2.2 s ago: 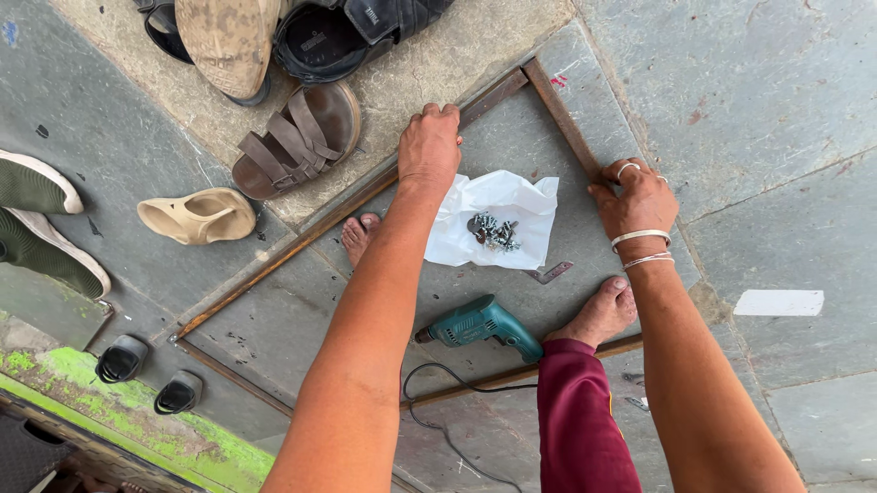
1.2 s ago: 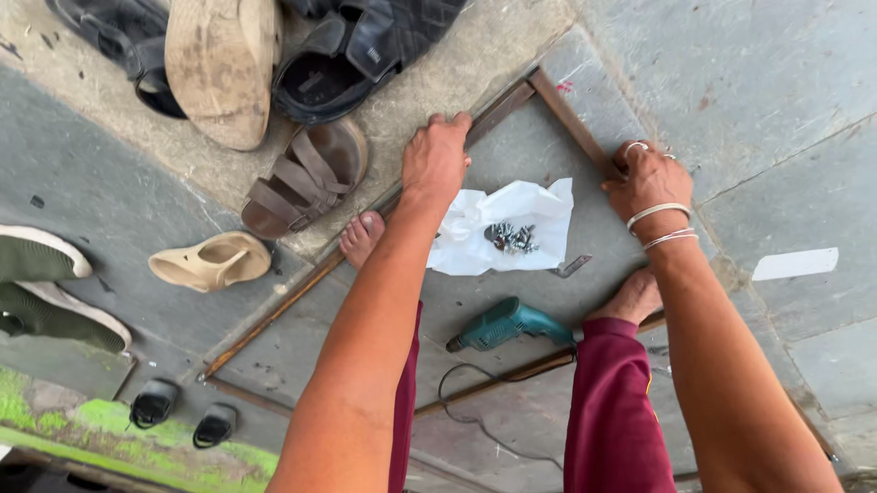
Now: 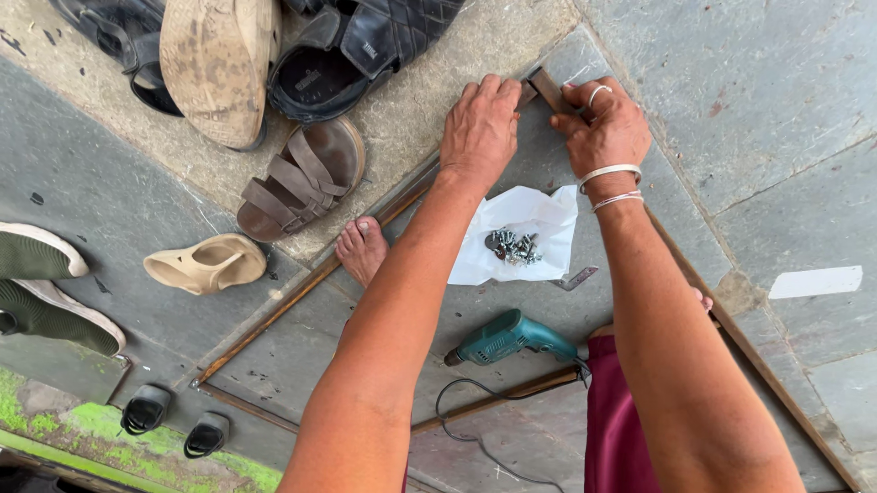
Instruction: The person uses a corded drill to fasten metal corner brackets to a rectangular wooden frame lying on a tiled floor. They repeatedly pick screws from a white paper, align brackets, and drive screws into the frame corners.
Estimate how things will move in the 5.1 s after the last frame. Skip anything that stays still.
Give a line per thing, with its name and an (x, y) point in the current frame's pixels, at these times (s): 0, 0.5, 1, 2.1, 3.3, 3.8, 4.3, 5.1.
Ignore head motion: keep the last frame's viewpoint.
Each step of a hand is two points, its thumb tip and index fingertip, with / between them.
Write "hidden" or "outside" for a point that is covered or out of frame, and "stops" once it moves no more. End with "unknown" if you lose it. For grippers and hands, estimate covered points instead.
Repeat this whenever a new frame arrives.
L-shaped metal corner bracket: (575, 279) (575, 279) (575, 279) (575, 279) (584, 285) (621, 283) (553, 163) (541, 114)
white bag of screws: (515, 238) (515, 238) (515, 238) (515, 238) (518, 248) (509, 272) stops
left hand: (518, 107)/(519, 78) (522, 121)/(523, 57) (527, 116)/(541, 69) (530, 111)/(527, 59) (504, 232)/(533, 191) (487, 270)/(481, 235) (521, 179)/(521, 172) (512, 98)/(512, 100)
right hand: (553, 120)/(567, 95) (556, 126)/(567, 101) (561, 132)/(560, 84) (562, 121)/(553, 72) (565, 282)/(589, 292) (612, 289)/(631, 288) (564, 203)/(566, 178) (545, 123)/(546, 100)

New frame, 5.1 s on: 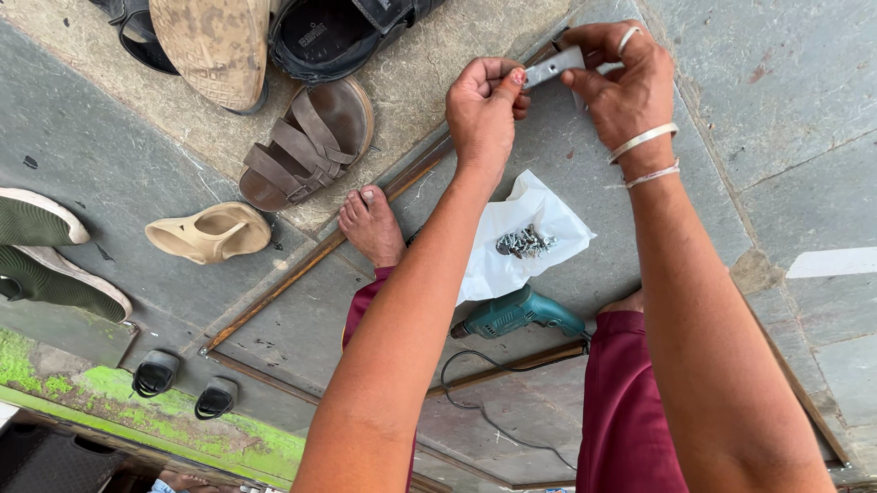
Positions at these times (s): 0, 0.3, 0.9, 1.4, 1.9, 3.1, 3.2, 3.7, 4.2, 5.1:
teal corded drill: (514, 312) (514, 312) (514, 312) (514, 312) (526, 311) (664, 333) (666, 333) (661, 327) (602, 273) (622, 187)
L-shaped metal corner bracket: (562, 63) (560, 64) (569, 45) stops
small silver screw: hidden hidden hidden hidden hidden (518, 197) (519, 192) (518, 189) (545, 118) (563, 66)
left hand: (531, 44)/(531, 46) (530, 52)/(529, 55) (557, 54)/(547, 27) (562, 61)/(547, 33) (524, 238)/(522, 224) (510, 192)/(520, 194) (514, 187)/(525, 189) (512, 184)/(521, 187) (540, 118)/(556, 122) (562, 67)/(573, 63)
right hand: (564, 75)/(568, 48) (571, 87)/(579, 52) (582, 70)/(587, 37) (595, 92)/(616, 65) (572, 348)/(576, 315) (667, 386)/(680, 349) (664, 385)/(687, 344) (655, 382)/(687, 346) (602, 337)/(652, 266) (617, 267)/(671, 181)

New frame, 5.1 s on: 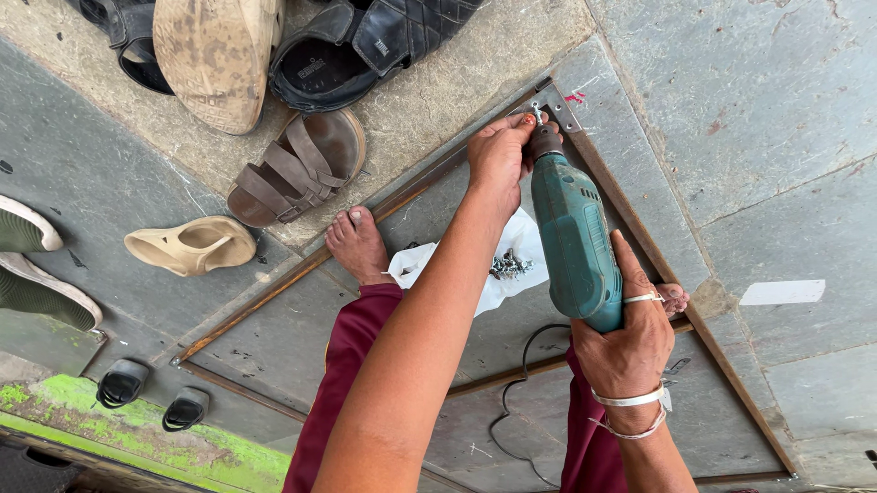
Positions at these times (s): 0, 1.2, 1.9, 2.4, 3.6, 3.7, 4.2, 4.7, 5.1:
teal corded drill: (575, 240) (554, 189) (572, 179) (574, 172) (616, 395) (619, 393) (650, 389) (645, 386) (640, 390)
L-shaped metal corner bracket: (551, 97) (558, 89) (565, 89) (568, 87) (555, 97) stops
small silver screw: hidden hidden hidden hidden hidden hidden hidden (540, 270) (552, 230)
left hand: (532, 115)/(542, 113) (535, 113)/(528, 84) (540, 108)/(535, 84) (539, 108)/(538, 83) (503, 270)/(498, 257) (512, 271)/(502, 255) (526, 274)/(536, 265) (533, 268)/(534, 261) (544, 221)/(552, 219)
right hand: (574, 304)/(619, 232) (587, 286)/(617, 183) (617, 294)/(632, 171) (608, 282)/(631, 161) (586, 440)/(596, 395) (587, 441)/(598, 395) (613, 431)/(636, 397) (610, 434)/(632, 400) (601, 446)/(621, 390)

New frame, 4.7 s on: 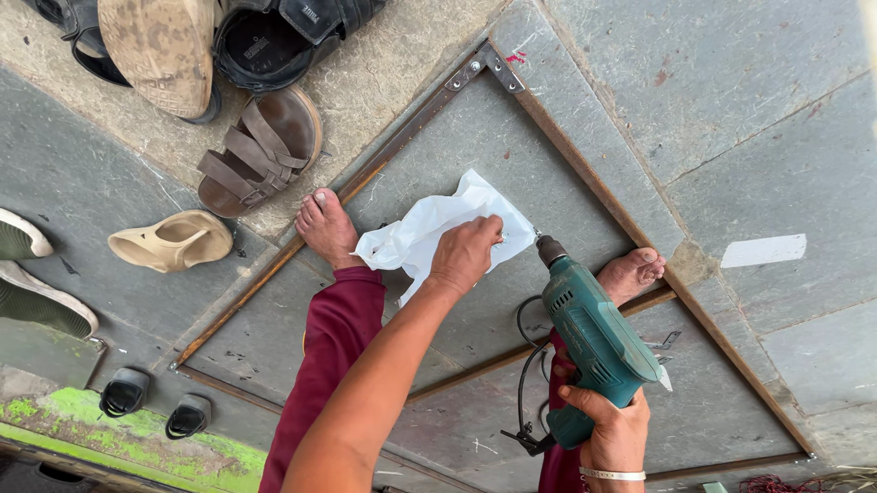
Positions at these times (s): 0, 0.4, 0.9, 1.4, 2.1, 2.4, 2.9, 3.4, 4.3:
teal corded drill: (595, 336) (578, 329) (572, 330) (570, 327) (519, 203) (517, 195) (503, 170) (498, 143) (521, 185)
small silver screw: (500, 238) (493, 188) (481, 197) (480, 208) (502, 75) (501, 77) (495, 72) stops
left hand: (494, 237)/(494, 230) (485, 179)/(493, 177) (476, 182)/(484, 186) (479, 190)/(482, 196) (501, 79)/(517, 84) (496, 79)/(511, 81) (521, 119)/(517, 141) (514, 91)/(520, 112) (509, 126)/(524, 147)
right hand: (568, 390)/(592, 357) (547, 393)/(568, 339) (540, 393)/(563, 336) (541, 391)/(564, 341) (533, 258)/(556, 187) (529, 254)/(554, 178) (537, 248)/(537, 130) (538, 229)/(533, 95) (554, 251)/(556, 147)

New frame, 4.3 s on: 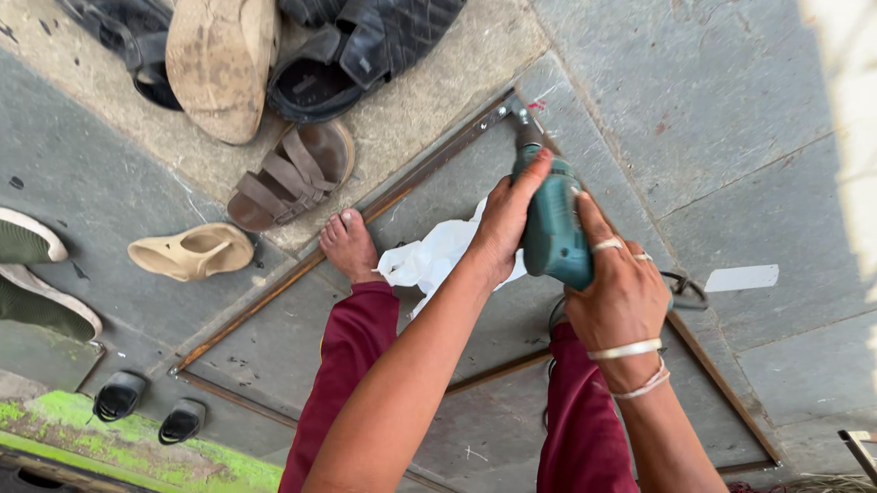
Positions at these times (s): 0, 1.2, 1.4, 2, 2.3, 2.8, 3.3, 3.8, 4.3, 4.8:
teal corded drill: (552, 222) (556, 350) (555, 351) (557, 331) (556, 325) (516, 247) (516, 234) (503, 228) (496, 218) (498, 215)
small silver screw: hidden (465, 260) (479, 256) (485, 220) (491, 212) (493, 136) (490, 136) (479, 135) stops
left hand: (543, 171)/(551, 186) (471, 273)/(471, 264) (473, 246)/(480, 249) (477, 208)/(487, 213) (483, 199)/(493, 203) (486, 135)/(503, 139) (483, 134)/(498, 137) (512, 181)/(514, 200) (509, 169)/(509, 189) (509, 167)/(518, 183)
right hand: (580, 281)/(589, 195) (545, 409)/(558, 379) (546, 412)/(556, 380) (537, 390)/(553, 356) (540, 375)/(575, 331) (535, 297)/(544, 235) (537, 288)/(543, 218) (528, 299)/(525, 203) (531, 282)/(518, 181) (538, 267)/(519, 176)

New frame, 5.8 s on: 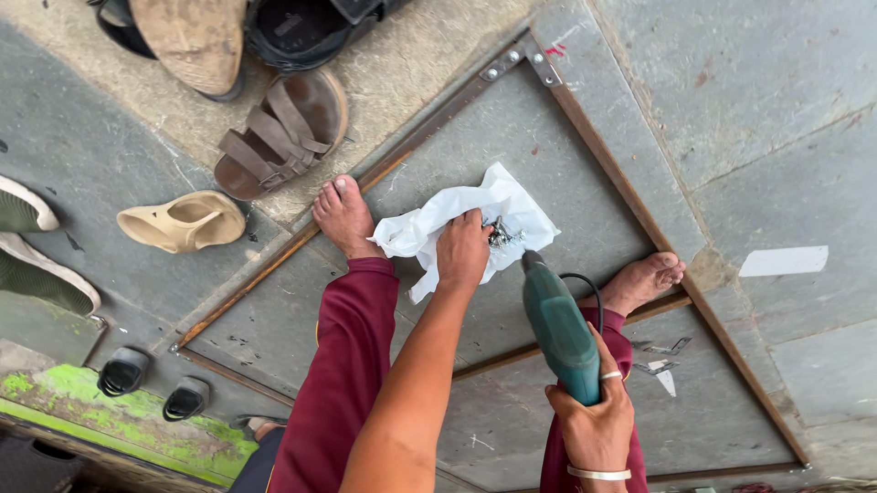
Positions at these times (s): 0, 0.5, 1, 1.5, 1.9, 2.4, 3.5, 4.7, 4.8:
teal corded drill: (562, 329) (578, 336) (575, 329) (552, 313) (555, 219) (555, 204) (545, 175) (612, 388) (627, 393)
white bag of screws: (482, 226) (482, 226) (482, 226) (482, 226) (482, 226) (482, 226) (482, 226) (498, 227) (502, 229)
small silver screw: hidden (499, 213) (514, 199) (514, 180) (539, 92) (532, 88) stops
left hand: (489, 230)/(477, 219) (493, 217)/(496, 215) (502, 198)/(508, 198) (507, 178)/(521, 183) (534, 94)/(545, 98) (559, 118)/(546, 160) (560, 114)/(566, 138) (477, 257)/(476, 219) (477, 251)/(480, 226)
right hand: (555, 393)/(589, 334) (562, 401)/(607, 338) (555, 396)/(604, 336) (560, 364)/(592, 308) (564, 285)/(593, 209) (568, 262)/(596, 175) (576, 241)/(581, 136) (600, 469)/(622, 407) (614, 475)/(640, 410)

